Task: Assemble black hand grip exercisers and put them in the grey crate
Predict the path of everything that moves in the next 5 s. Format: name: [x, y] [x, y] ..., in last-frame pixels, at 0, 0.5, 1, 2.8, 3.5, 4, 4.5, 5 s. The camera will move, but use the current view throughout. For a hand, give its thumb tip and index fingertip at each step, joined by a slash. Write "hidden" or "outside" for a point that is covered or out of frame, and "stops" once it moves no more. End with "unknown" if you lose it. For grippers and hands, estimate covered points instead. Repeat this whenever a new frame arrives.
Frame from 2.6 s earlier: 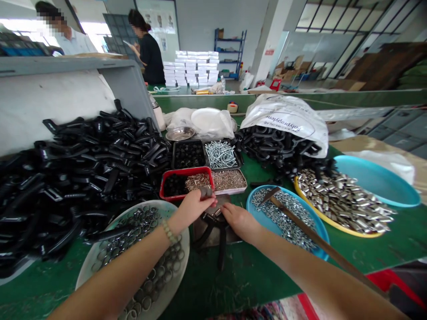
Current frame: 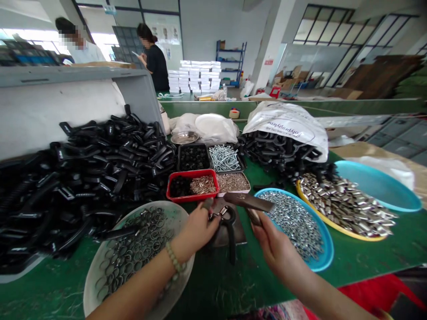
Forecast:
black hand grip exerciser: [227, 227] [224, 225] [230, 227] [224, 224] [219, 222] [234, 224] [243, 221] [240, 225]
wooden-handled hammer: [267, 240] [280, 237] [283, 245] [253, 241] [312, 238] stops
left hand: [215, 211]/[213, 210] [230, 178]/[228, 181] [229, 209]/[227, 209] [209, 238]/[212, 232] [190, 179]/[190, 181] [192, 186]/[192, 185] [205, 183]/[207, 181] [213, 211]/[211, 201]
right hand: [248, 224]/[239, 208] [268, 221]/[262, 209] [270, 228]/[262, 215] [250, 235]/[240, 219] [231, 228]/[235, 229] [239, 224]/[238, 220] [251, 223]/[250, 223] [250, 229]/[249, 228]

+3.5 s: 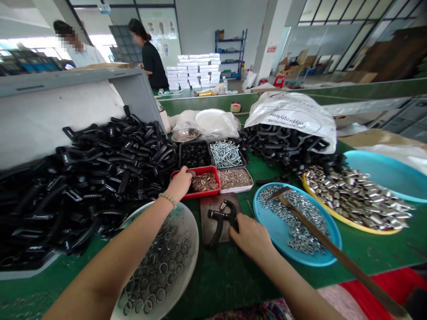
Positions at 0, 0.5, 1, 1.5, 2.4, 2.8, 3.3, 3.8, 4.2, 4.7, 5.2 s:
black hand grip exerciser: [222, 220] [236, 222] [245, 220] [241, 224] [235, 220] [224, 218] [144, 257] [47, 305] stops
long silver screw: hidden hidden hidden hidden hidden hidden hidden [225, 170] [241, 199] [224, 212] [219, 241]
small black plastic knob: hidden hidden hidden hidden hidden hidden hidden hidden hidden [219, 210] [214, 247]
left hand: [191, 178]/[192, 180] [194, 185]/[194, 184] [207, 181]/[208, 180] [214, 211]/[211, 200] [217, 228]/[221, 222] [205, 238]/[207, 227] unknown
right hand: [234, 226]/[238, 227] [242, 223]/[240, 217] [254, 222]/[253, 221] [252, 227]/[251, 227] [243, 221]/[243, 225] [236, 226]/[233, 216] [228, 163]/[230, 162] [224, 165]/[225, 167] [241, 203]/[242, 204] [225, 215]/[221, 213] [222, 233]/[223, 244]

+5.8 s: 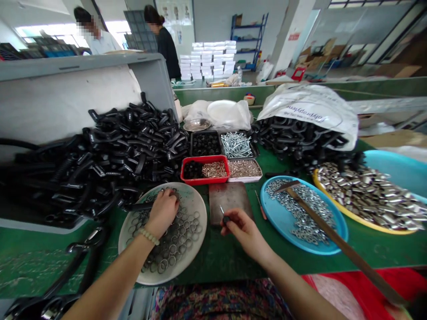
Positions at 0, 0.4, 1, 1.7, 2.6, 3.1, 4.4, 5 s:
black plastic grip handle: [139, 206] [139, 206] [139, 206] [139, 206] [139, 206] [139, 206] [194, 223] [213, 217]
long silver screw: [222, 212] [234, 210] [301, 208] [261, 219] [234, 227] [244, 214] [224, 228] [242, 213]
small black plastic knob: [226, 220] [240, 222] [306, 217] [269, 229] [260, 224] [255, 221] [233, 239] [249, 224]
small silver nut: hidden hidden hidden [258, 215] [231, 225] [247, 215] [225, 229] [243, 214]
left hand: [177, 200]/[176, 204] [237, 215]/[234, 204] [281, 200]/[279, 199] [261, 211]/[260, 209] [237, 219]/[232, 224] [229, 204]/[243, 210] [206, 194]/[220, 197] [229, 202]/[224, 192]
right hand: [228, 221]/[225, 217] [246, 231]/[234, 216] [312, 219]/[308, 210] [274, 230]/[264, 223] [253, 242]/[238, 234] [259, 219]/[253, 214] [243, 238]/[229, 232] [257, 228]/[244, 220]

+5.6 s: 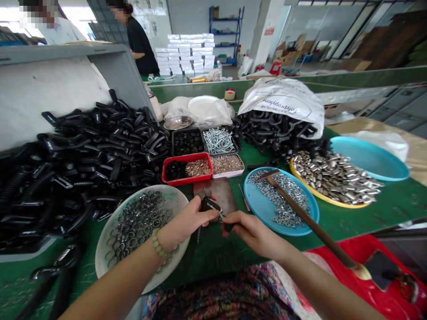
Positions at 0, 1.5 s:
left hand: [220, 211]/[215, 202] [218, 221]/[210, 203]

